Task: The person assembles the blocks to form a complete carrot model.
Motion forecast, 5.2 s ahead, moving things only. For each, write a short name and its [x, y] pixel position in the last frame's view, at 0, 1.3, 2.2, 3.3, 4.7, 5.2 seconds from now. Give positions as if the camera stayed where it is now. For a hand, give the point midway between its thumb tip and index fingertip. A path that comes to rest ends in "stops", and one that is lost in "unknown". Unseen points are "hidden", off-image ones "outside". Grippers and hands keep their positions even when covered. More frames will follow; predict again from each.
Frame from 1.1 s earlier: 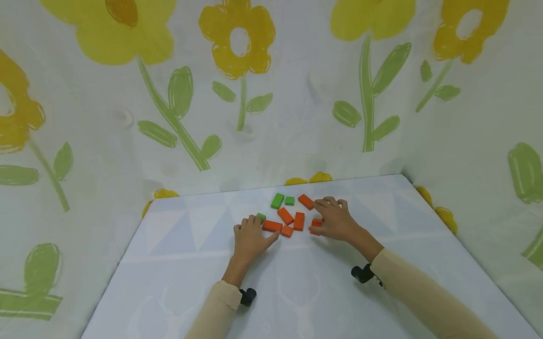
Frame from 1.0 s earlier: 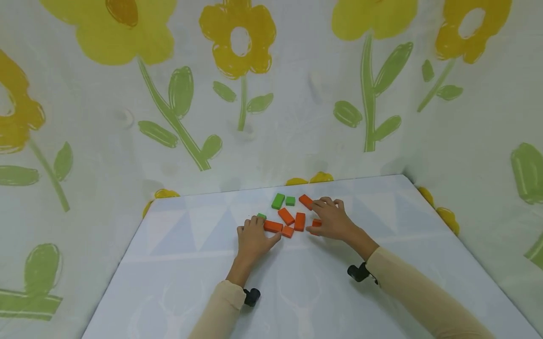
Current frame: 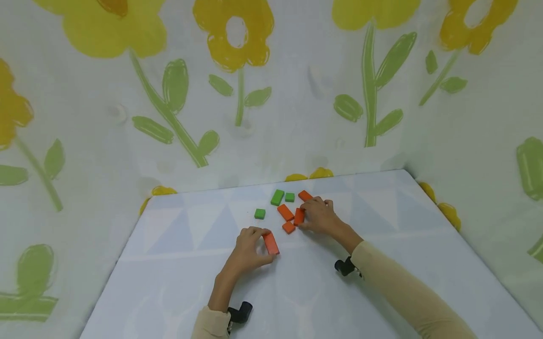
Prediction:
orange rectangular block: [271, 244] [270, 259] stops
orange rectangular block: [299, 217] [282, 257] stops
orange rectangular block: [285, 212] [285, 212] [285, 212] [286, 212] [291, 256] [291, 257]
left hand: [271, 245] [270, 261] stops
right hand: [297, 219] [281, 260] [279, 248] [285, 214] [292, 261] [291, 261]

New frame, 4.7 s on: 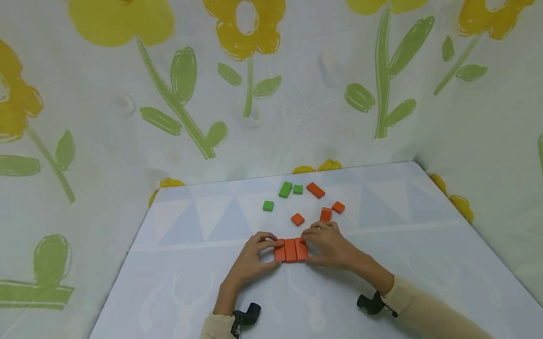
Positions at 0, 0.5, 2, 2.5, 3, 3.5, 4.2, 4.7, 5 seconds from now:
small orange square block: [297, 219] [297, 219] [298, 244] [290, 264] stops
right hand: [302, 253] [301, 254] [298, 247] [289, 269] [286, 272] [301, 246] [338, 207] [339, 210] [339, 213]

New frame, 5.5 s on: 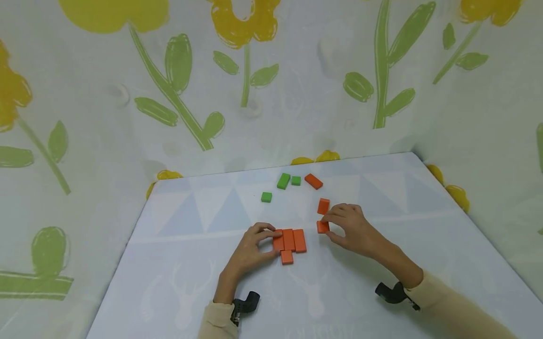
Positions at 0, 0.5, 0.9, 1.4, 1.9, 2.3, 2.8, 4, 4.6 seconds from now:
small orange square block: [322, 227] [305, 247] [299, 256] stops
orange rectangular block: [314, 181] [314, 181] [314, 181] [314, 181] [314, 181] [314, 181] [314, 181] [305, 200] [300, 240]
right hand: [323, 231] [304, 251] [298, 259] [297, 261] [298, 261] [306, 220] [318, 184] [310, 203] [307, 244]

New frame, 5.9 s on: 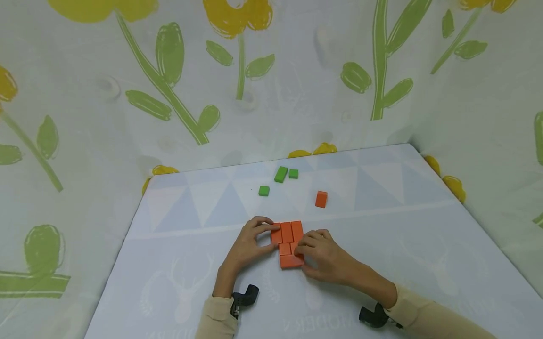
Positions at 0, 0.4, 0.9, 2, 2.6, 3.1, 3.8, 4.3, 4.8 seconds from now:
orange triangular block: [321, 199] [321, 199] [321, 201] [315, 202] [319, 206] [312, 223] [293, 271] stops
right hand: [298, 264] [299, 263] [316, 207] [316, 200] [320, 208] [312, 229] [293, 276] [294, 275] [294, 262]

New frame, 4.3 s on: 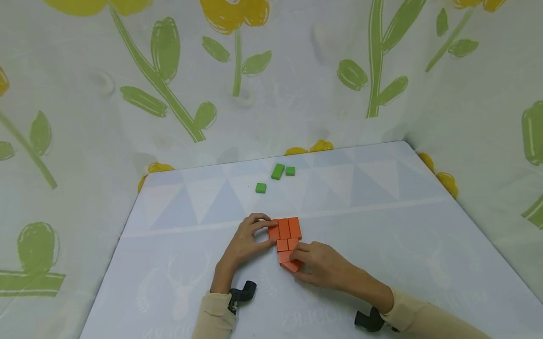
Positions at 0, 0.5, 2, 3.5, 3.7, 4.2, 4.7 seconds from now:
green rectangular block: [277, 171] [277, 171] [277, 173] [280, 212] stops
right hand: [291, 271] [292, 258] [277, 170] [282, 213] [282, 213] [284, 214] [282, 204]

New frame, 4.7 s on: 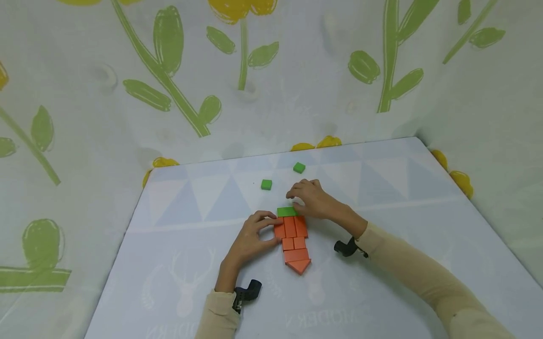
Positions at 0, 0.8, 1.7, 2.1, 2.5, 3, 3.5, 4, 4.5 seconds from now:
small green square block: [266, 185] [266, 184] [270, 201] [272, 206] stops
small green square block: [299, 168] [299, 168] [299, 168] [299, 168] [299, 168] [297, 169] [297, 168] [297, 188] [298, 199]
right hand: [288, 203] [266, 185] [270, 203] [273, 206] [277, 204] [292, 170] [298, 170] [297, 190] [298, 201]

